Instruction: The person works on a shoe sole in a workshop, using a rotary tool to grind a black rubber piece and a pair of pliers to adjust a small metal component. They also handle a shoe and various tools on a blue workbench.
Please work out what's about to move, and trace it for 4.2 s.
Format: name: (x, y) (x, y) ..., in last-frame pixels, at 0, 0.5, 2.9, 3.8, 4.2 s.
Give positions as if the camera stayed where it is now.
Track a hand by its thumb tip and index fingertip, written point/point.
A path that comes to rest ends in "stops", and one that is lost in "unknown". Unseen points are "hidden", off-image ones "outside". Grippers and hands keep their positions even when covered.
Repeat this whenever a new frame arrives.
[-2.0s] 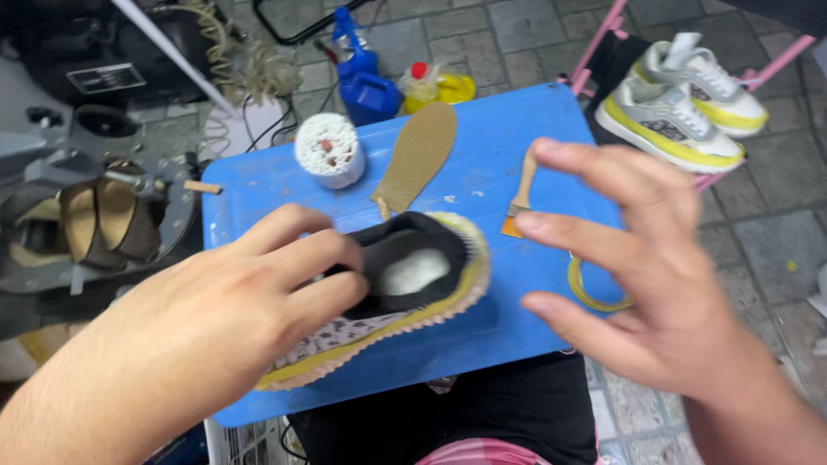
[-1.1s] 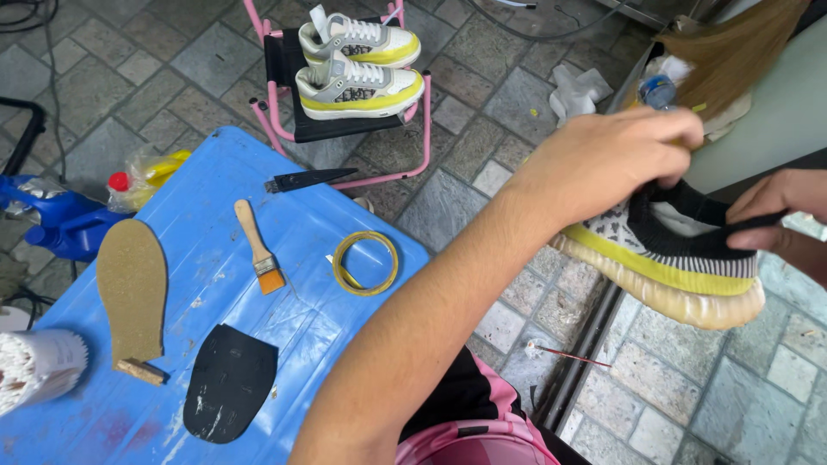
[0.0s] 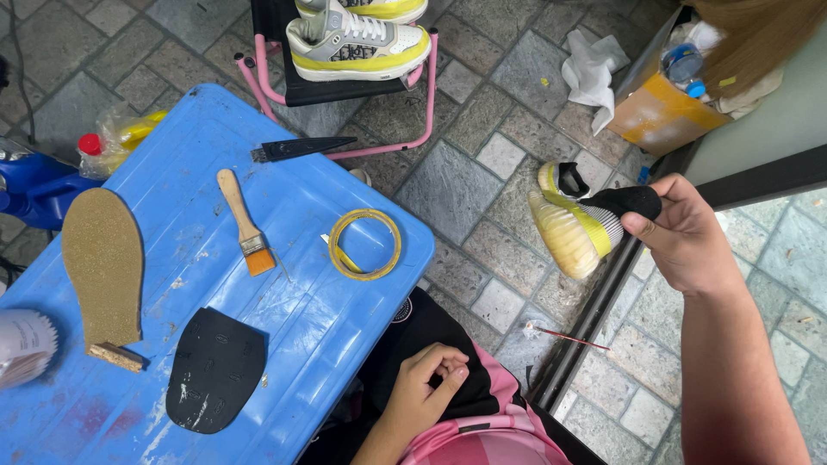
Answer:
patterned knit sneaker with yellow sole and black collar: (588, 227) (557, 225) (540, 244) (540, 244) hidden
left hand: (465, 371)/(464, 361) (453, 346)/(446, 369) (344, 447)/(337, 445) outside outside
right hand: (630, 218)/(644, 197) (592, 210)/(606, 193) (527, 206)/(542, 195) (117, 378)/(86, 380) (147, 359)/(133, 353)

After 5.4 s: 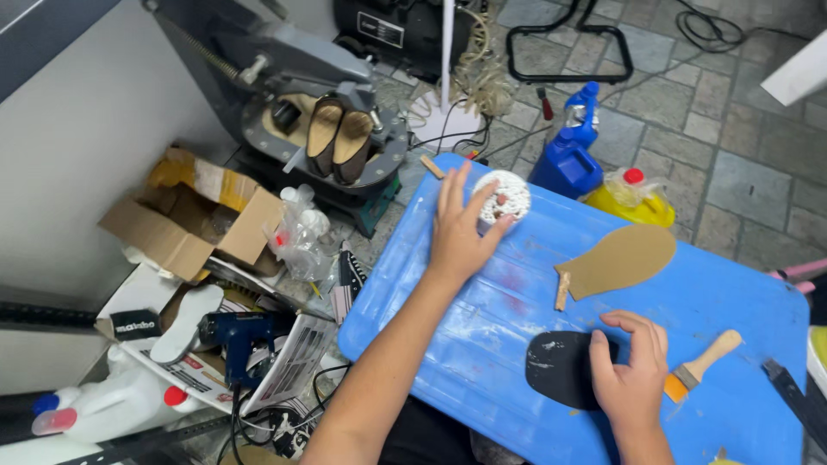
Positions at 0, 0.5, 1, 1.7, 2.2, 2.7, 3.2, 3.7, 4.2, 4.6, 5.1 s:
small reddish grinding bit: (500, 200) (508, 193) (476, 248) (446, 304) (478, 267) (490, 281) (511, 290) (516, 276) (527, 265) (508, 273) (512, 273)
dark blue heat gun: (242, 338) (242, 338) (242, 338) (242, 338) (242, 338) (242, 338) (242, 338) (242, 338) (242, 338) (216, 327) (207, 308)
left hand: (509, 226)/(492, 188) (503, 192)/(494, 186) (463, 244)/(464, 233) (228, 351)/(240, 359) (189, 350)/(196, 350) (356, 333)/(350, 301) (358, 338)/(348, 305) (276, 371)/(280, 371) (311, 411)/(297, 395) (249, 351)/(228, 352) (196, 330)/(195, 324)
right hand: (598, 336)/(607, 324) (518, 221)/(530, 201) (478, 252)/(484, 241) (443, 314)/(451, 314) (483, 291)/(486, 289) (493, 294)/(498, 299) (512, 298)/(516, 296) (520, 292)/(523, 291) (535, 284)/(534, 283) (508, 282)/(506, 280) (521, 296)/(526, 293)

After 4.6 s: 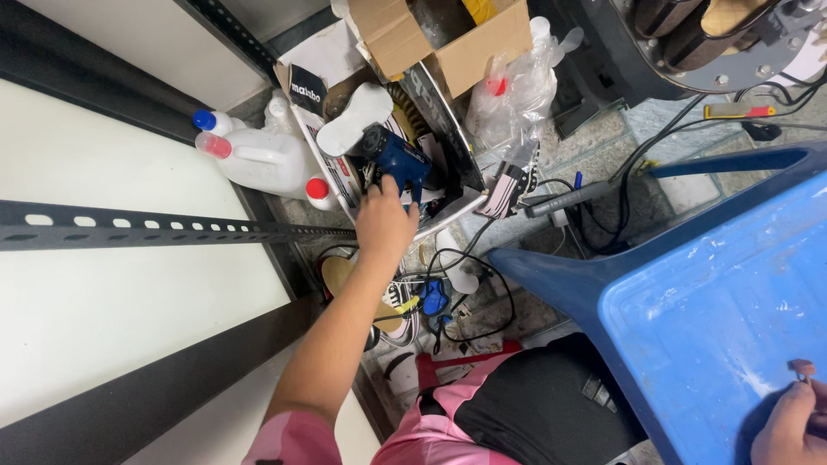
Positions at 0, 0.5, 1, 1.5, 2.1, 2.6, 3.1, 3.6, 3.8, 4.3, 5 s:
small reddish grinding bit: (801, 371) (802, 372) outside outside outside outside stops
dark blue heat gun: (398, 161) (396, 132) (418, 186) stops
teal corded rotary tool: hidden (405, 221) (429, 225) (432, 239) outside outside outside outside outside outside hidden
left hand: (413, 210)/(392, 196) (371, 147)/(372, 139) (416, 231)/(404, 227) (403, 249)/(373, 263) outside outside outside (590, 457)/(560, 448) outside outside/(636, 451) (583, 174)/(574, 170)
right hand: (803, 386)/(791, 376) (796, 410)/(801, 409) (826, 434)/outside (826, 447)/outside outside outside outside outside outside outside outside

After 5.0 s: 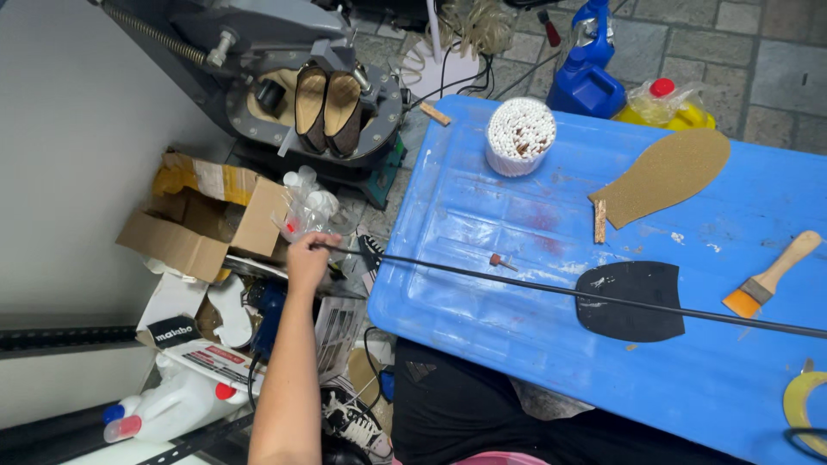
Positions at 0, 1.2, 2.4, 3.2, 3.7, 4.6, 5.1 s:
teal corded rotary tool: hidden (741, 297) hidden hidden (645, 235) (645, 235) hidden
gray power strip: (398, 244) (398, 244) (398, 244) (398, 244) (425, 238) (432, 244) (392, 213)
left hand: (334, 233)/(330, 235) (125, 349)/(140, 343) (346, 402)/(324, 395) (338, 365)/(353, 352) (430, 253)/(419, 248) (436, 262)/(425, 246) (394, 223)/(391, 222)
right hand: (801, 274)/(784, 287) (694, 264)/(749, 232) (396, 331)/(371, 302) (390, 262)/(375, 251) (415, 244)/(396, 247) (401, 266)/(386, 255) (407, 263)/(396, 232)

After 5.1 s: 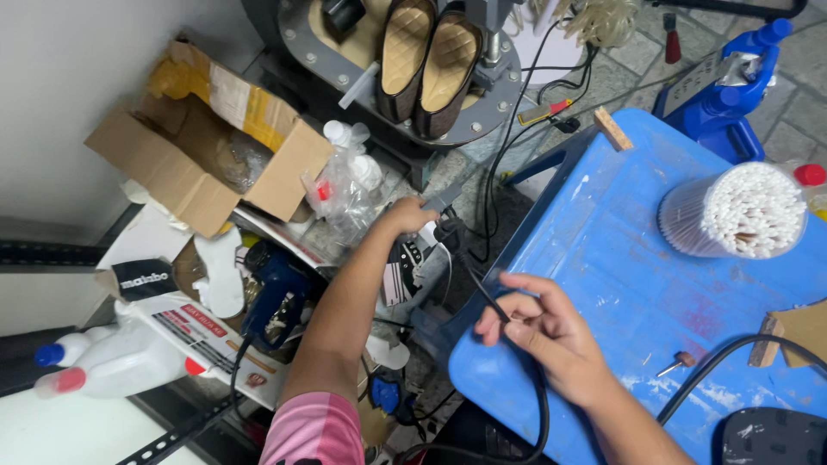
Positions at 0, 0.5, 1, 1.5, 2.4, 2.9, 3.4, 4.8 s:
gray power strip: (437, 204) (432, 192) (443, 193) (440, 201) (438, 216) (448, 217) (431, 224) (435, 242)
left hand: (437, 217)/(431, 213) (444, 183)/(436, 206) (450, 195)/(439, 197) (449, 207)/(432, 206) (447, 218)/(428, 217) (457, 224)/(433, 216) (443, 223)/(420, 224) (430, 257)/(423, 237)
right hand: (512, 325)/(502, 277) (412, 358)/(400, 342) (420, 271)/(413, 270) (416, 264)/(422, 261) (419, 270)/(425, 262) (421, 270)/(429, 261) (412, 273)/(419, 263) outside

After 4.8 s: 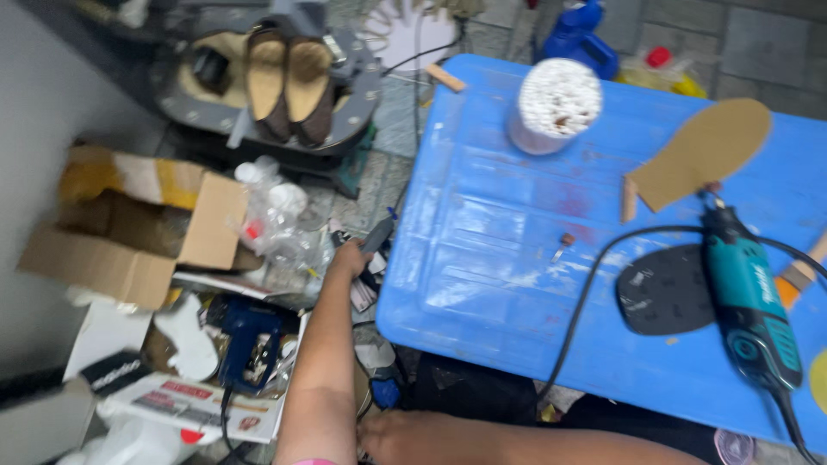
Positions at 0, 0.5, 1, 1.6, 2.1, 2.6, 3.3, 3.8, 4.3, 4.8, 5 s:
teal corded rotary tool: (747, 294) (780, 306) (779, 300) (719, 323) (668, 259) (622, 294) (535, 307) (587, 321) (585, 316) (581, 311) (574, 311)
yellow tape roll: (819, 381) (819, 381) (819, 381) (819, 381) outside outside outside outside outside stops
small yellow-handled metal tool: hidden hidden outside outside outside outside outside outside outside outside (824, 384)
left hand: (373, 255)/(363, 240) (384, 257)/(391, 260) (311, 252)/(302, 234) (807, 336)/(770, 296) (765, 249)/(745, 245) (731, 313)/(701, 265) (617, 327)/(628, 276) (658, 351)/(685, 295) (658, 350)/(694, 305) (717, 347)/(716, 311) (730, 337)/(716, 319)
right hand: (384, 463)/(375, 452) (783, 354)/outside (788, 359)/outside (795, 450)/outside outside outside outside outside outside outside outside

